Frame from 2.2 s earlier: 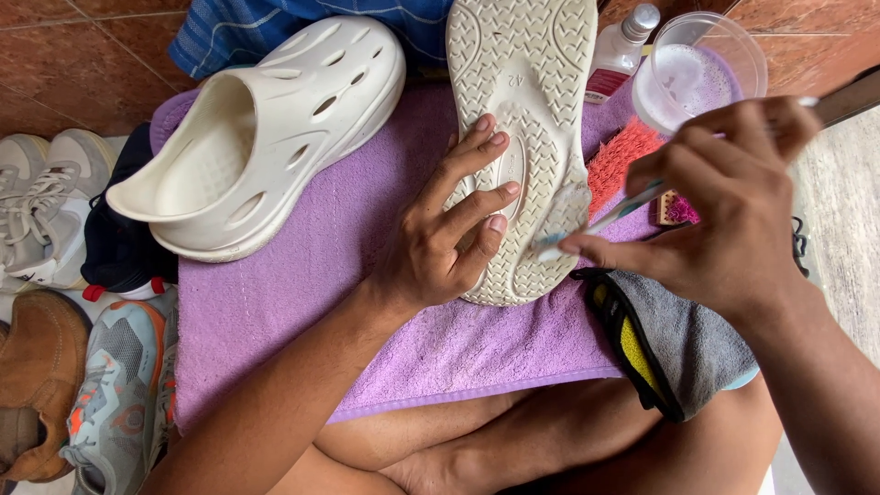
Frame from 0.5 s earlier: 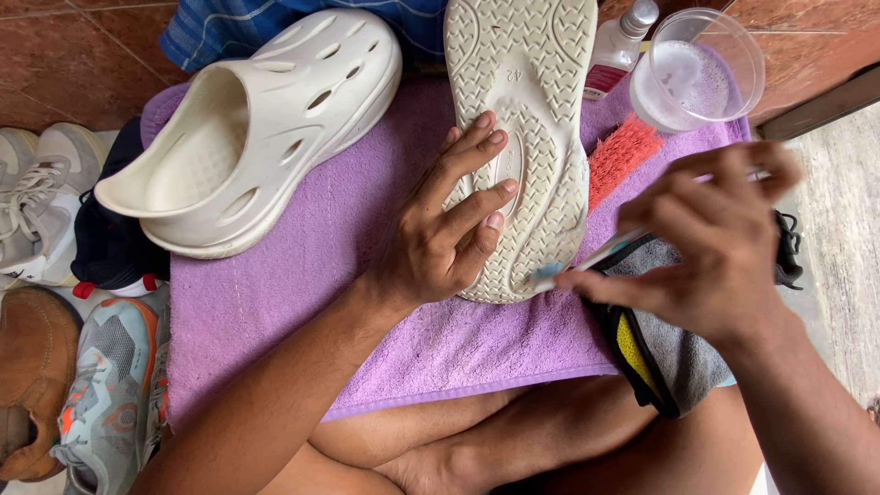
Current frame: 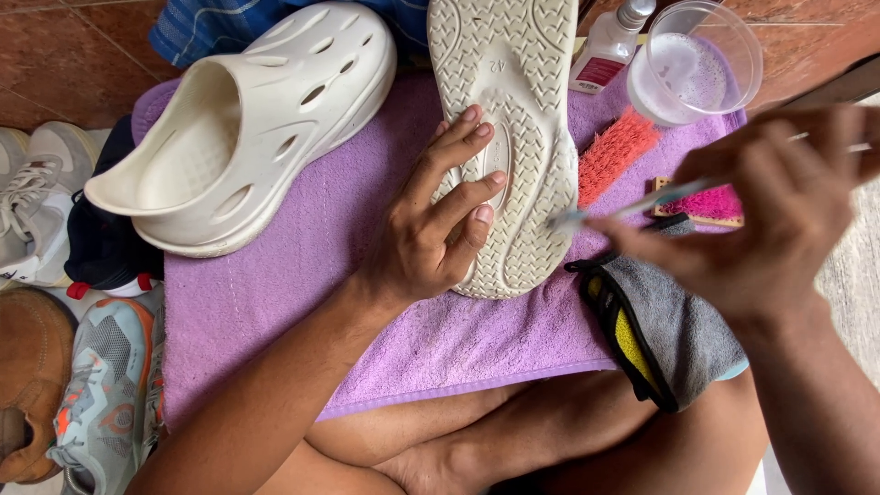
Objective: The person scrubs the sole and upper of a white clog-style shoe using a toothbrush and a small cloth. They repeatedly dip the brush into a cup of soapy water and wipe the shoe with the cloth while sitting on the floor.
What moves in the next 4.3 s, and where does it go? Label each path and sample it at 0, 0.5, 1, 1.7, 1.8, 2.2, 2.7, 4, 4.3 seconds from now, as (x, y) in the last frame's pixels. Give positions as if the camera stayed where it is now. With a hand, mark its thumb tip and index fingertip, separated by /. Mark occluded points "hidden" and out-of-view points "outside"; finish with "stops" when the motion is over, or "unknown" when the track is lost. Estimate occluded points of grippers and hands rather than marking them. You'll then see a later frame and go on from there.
white clog shoe: (506, 133) (509, 133) (507, 132) (512, 133) (510, 134) (507, 134) (510, 134) (509, 132) (506, 91)
white and teal toothbrush: (694, 187) (675, 172) (633, 184) (637, 189) (668, 171) (698, 191) (601, 255) (600, 210) (600, 210)
gray and yellow cloth: (660, 319) (660, 319) (660, 319) (660, 319) (660, 319) (660, 319) (660, 319) (556, 208) (528, 177)
left hand: (482, 207)/(507, 181) (483, 208)/(507, 183) (482, 207)/(507, 183) (484, 207)/(510, 184) (483, 205)/(509, 184) (485, 207)/(508, 185) (482, 206)/(509, 184) (484, 208)/(508, 185) (487, 211)/(492, 143)
right hand: (574, 230)/(683, 202) (564, 207)/(668, 174) (547, 237)/(625, 188) (571, 251)/(634, 183) (579, 231)/(657, 177) (591, 230)/(678, 199) (569, 298)/(569, 260) unknown

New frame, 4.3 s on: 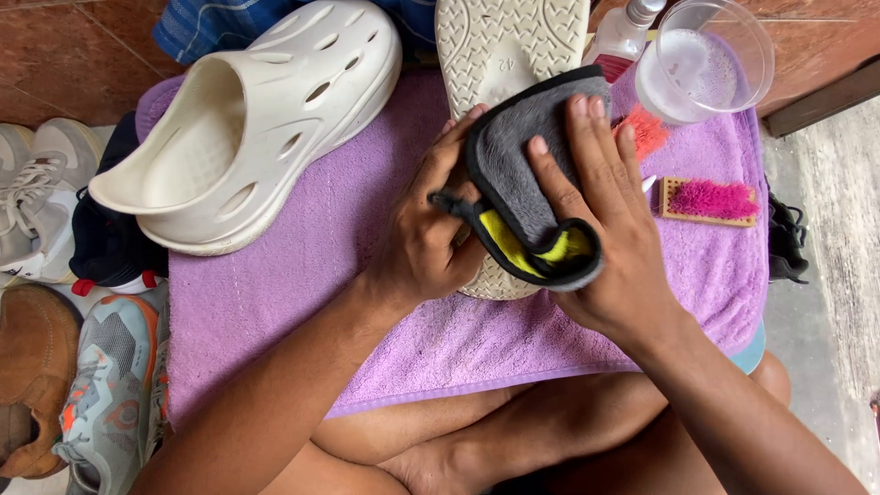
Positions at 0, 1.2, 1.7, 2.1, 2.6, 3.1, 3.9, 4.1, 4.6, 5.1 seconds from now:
white clog shoe: (512, 89) (518, 130) (509, 135) (518, 134) (497, 134) (503, 125) (531, 156) (507, 148) (519, 165) (504, 161)
white and teal toothbrush: (648, 184) (648, 184) (648, 184) (648, 184) (648, 184) (648, 184) (648, 184) (648, 184) (582, 241) (597, 268)
gray and yellow cloth: (533, 179) (744, 114) (507, 113) (700, 103) (672, 285) (701, 277) stops
left hand: (491, 211)/(497, 143) (467, 205)/(498, 205) (482, 219)/(494, 224) (509, 223)/(510, 235) (547, 259)/(523, 206) (566, 269)/(514, 181) (459, 198)/(447, 166) (429, 190)/(436, 147) (414, 190)/(473, 160) (410, 176)/(461, 145)
right hand: (537, 229)/(532, 145) (773, 222)/(793, 133) (475, 171)/(463, 112) (809, 33)/(748, 4) (653, 273)/(726, 292) (596, 223)/(574, 212) (499, 295)/(526, 257) (579, 262)/(567, 257) (583, 249)/(578, 243) (595, 269)/(613, 270)

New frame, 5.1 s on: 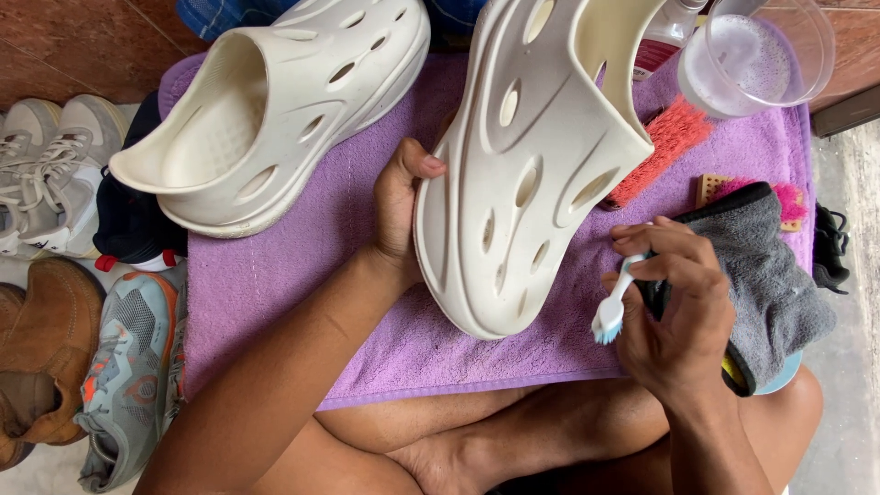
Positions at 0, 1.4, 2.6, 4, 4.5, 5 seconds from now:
white clog shoe: (533, 151) (546, 147) (547, 147) (500, 156) (489, 158) (490, 177)
white and teal toothbrush: (631, 269) (604, 266) (641, 258) (648, 231) (651, 233) (644, 204)
gray and yellow cloth: (745, 285) (745, 285) (745, 285) (745, 285) (710, 293) (702, 301)
left hand: (433, 163)/(487, 133) (486, 171)/(510, 105) (497, 187)/(529, 139) (526, 193)/(487, 69) (513, 171)/(471, 130) (521, 181)/(480, 145)
right hand: (626, 270)/(646, 273) (565, 285)/(591, 262) (550, 312)/(598, 274) (601, 236)/(610, 218) (728, 250)/(771, 208) (696, 183)/(687, 164)

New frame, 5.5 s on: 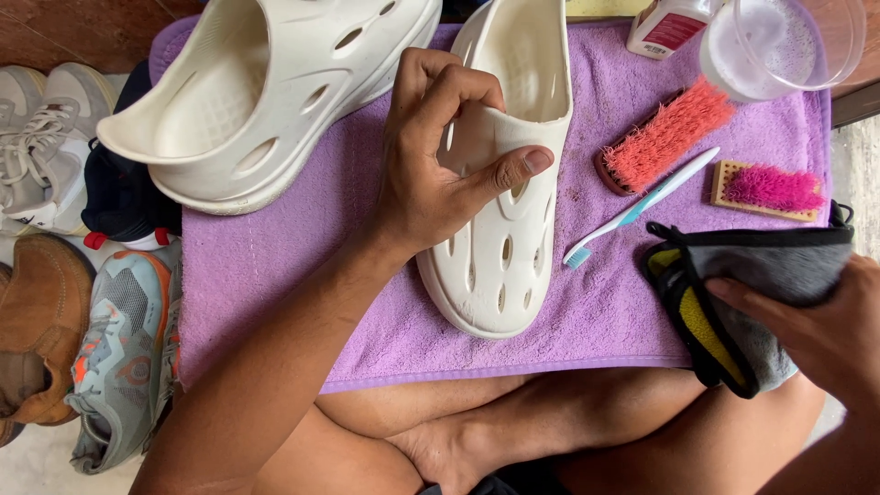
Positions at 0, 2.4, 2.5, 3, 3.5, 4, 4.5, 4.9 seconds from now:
white clog shoe: (498, 155) (507, 157) (505, 159) (503, 151) (500, 157) (503, 157) (516, 167) (509, 162)
white and teal toothbrush: (642, 206) (642, 206) (642, 206) (642, 206) (642, 206) (642, 206) (642, 206) (694, 197)
gray and yellow cloth: (743, 296) (748, 351) (714, 351) (511, 390) (776, 281) (730, 289) (757, 281) (757, 281)
left hand: (542, 160)/(496, 112) (535, 166)/(494, 112) (536, 165)/(495, 114) (533, 172)/(491, 120) (525, 164)/(486, 113) (472, 137)/(503, 106) (496, 148)/(514, 124) (482, 138)/(493, 107)
right hand: (717, 283)/(767, 265) (709, 373)/(725, 399) (640, 354)/(652, 352) (504, 420)/(488, 415) (727, 295)/(768, 262) (727, 287)/(823, 265) (637, 234)/(622, 205) (684, 208)/(686, 195)

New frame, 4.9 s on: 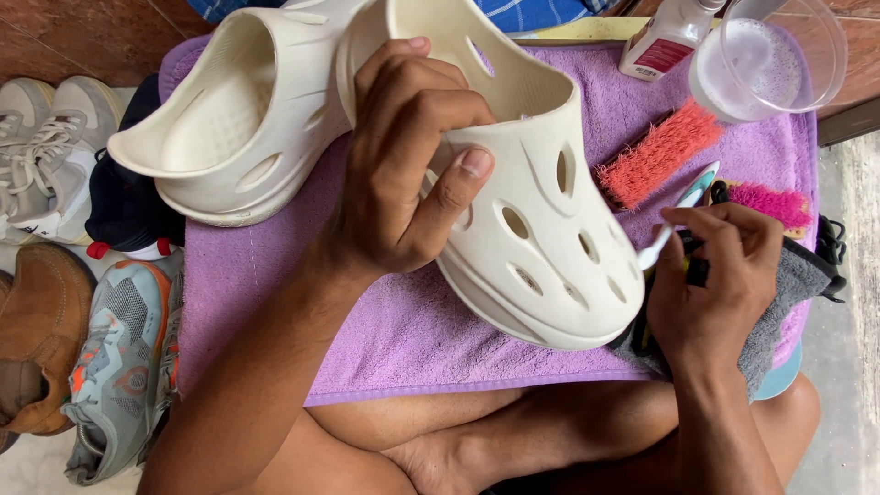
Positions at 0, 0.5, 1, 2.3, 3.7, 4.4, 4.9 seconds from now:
white clog shoe: (502, 179) (520, 173) (526, 166) (508, 183) (505, 176) stops
white and teal toothbrush: (681, 213) (747, 237) (754, 261) (709, 204) (733, 176) (715, 177) (717, 178)
left hand: (476, 157)/(487, 127) (491, 163)/(486, 129) (501, 120)/(489, 75) (535, 192)/(505, 117) stops
right hand: (674, 222)/(676, 210) (736, 237)/(758, 236) (735, 254)/(762, 252) (630, 202)/(686, 207) (615, 192)/(690, 183) (597, 196)/(670, 184) (601, 195)/(683, 183)

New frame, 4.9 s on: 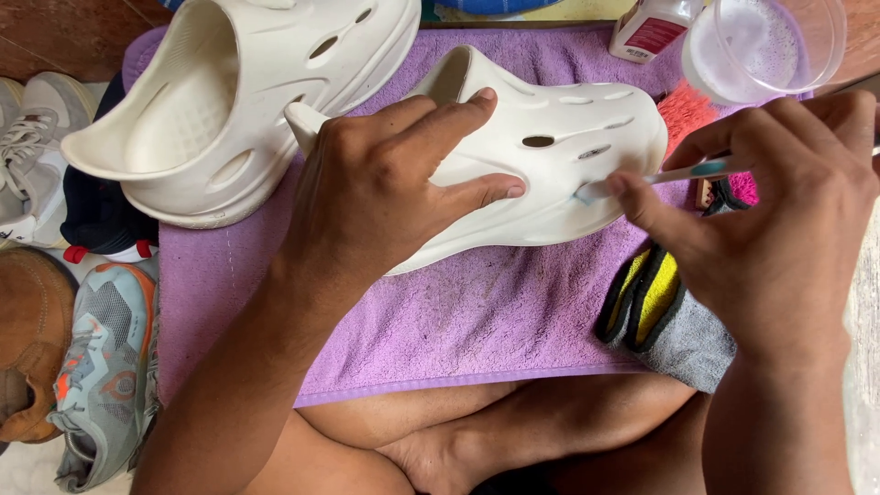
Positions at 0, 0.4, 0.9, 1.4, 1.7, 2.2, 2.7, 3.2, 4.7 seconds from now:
white and teal toothbrush: (715, 168) (713, 178) (645, 196) (699, 184) (660, 193) (713, 170) (719, 169) (675, 177) (635, 241)
gray and yellow cloth: (674, 305) (674, 305) (674, 305) (674, 305) (674, 305) (674, 305) (674, 305) (674, 305) (703, 300)
left hand: (522, 186)/(488, 106) (521, 183)/(487, 102) (523, 183)/(490, 105) (521, 181)/(488, 102) (522, 182)/(488, 104) (520, 182)/(489, 103) (517, 175)/(487, 96) (515, 163)/(527, 115) (521, 171)/(542, 107)
right hand: (593, 185)/(678, 171) (593, 189)/(671, 184) (534, 222)/(603, 202) (576, 199)/(647, 187) (542, 211)/(610, 199) (585, 186)/(664, 176) (614, 160)/(695, 167) (561, 194)/(631, 178) (688, 284)/(755, 235)

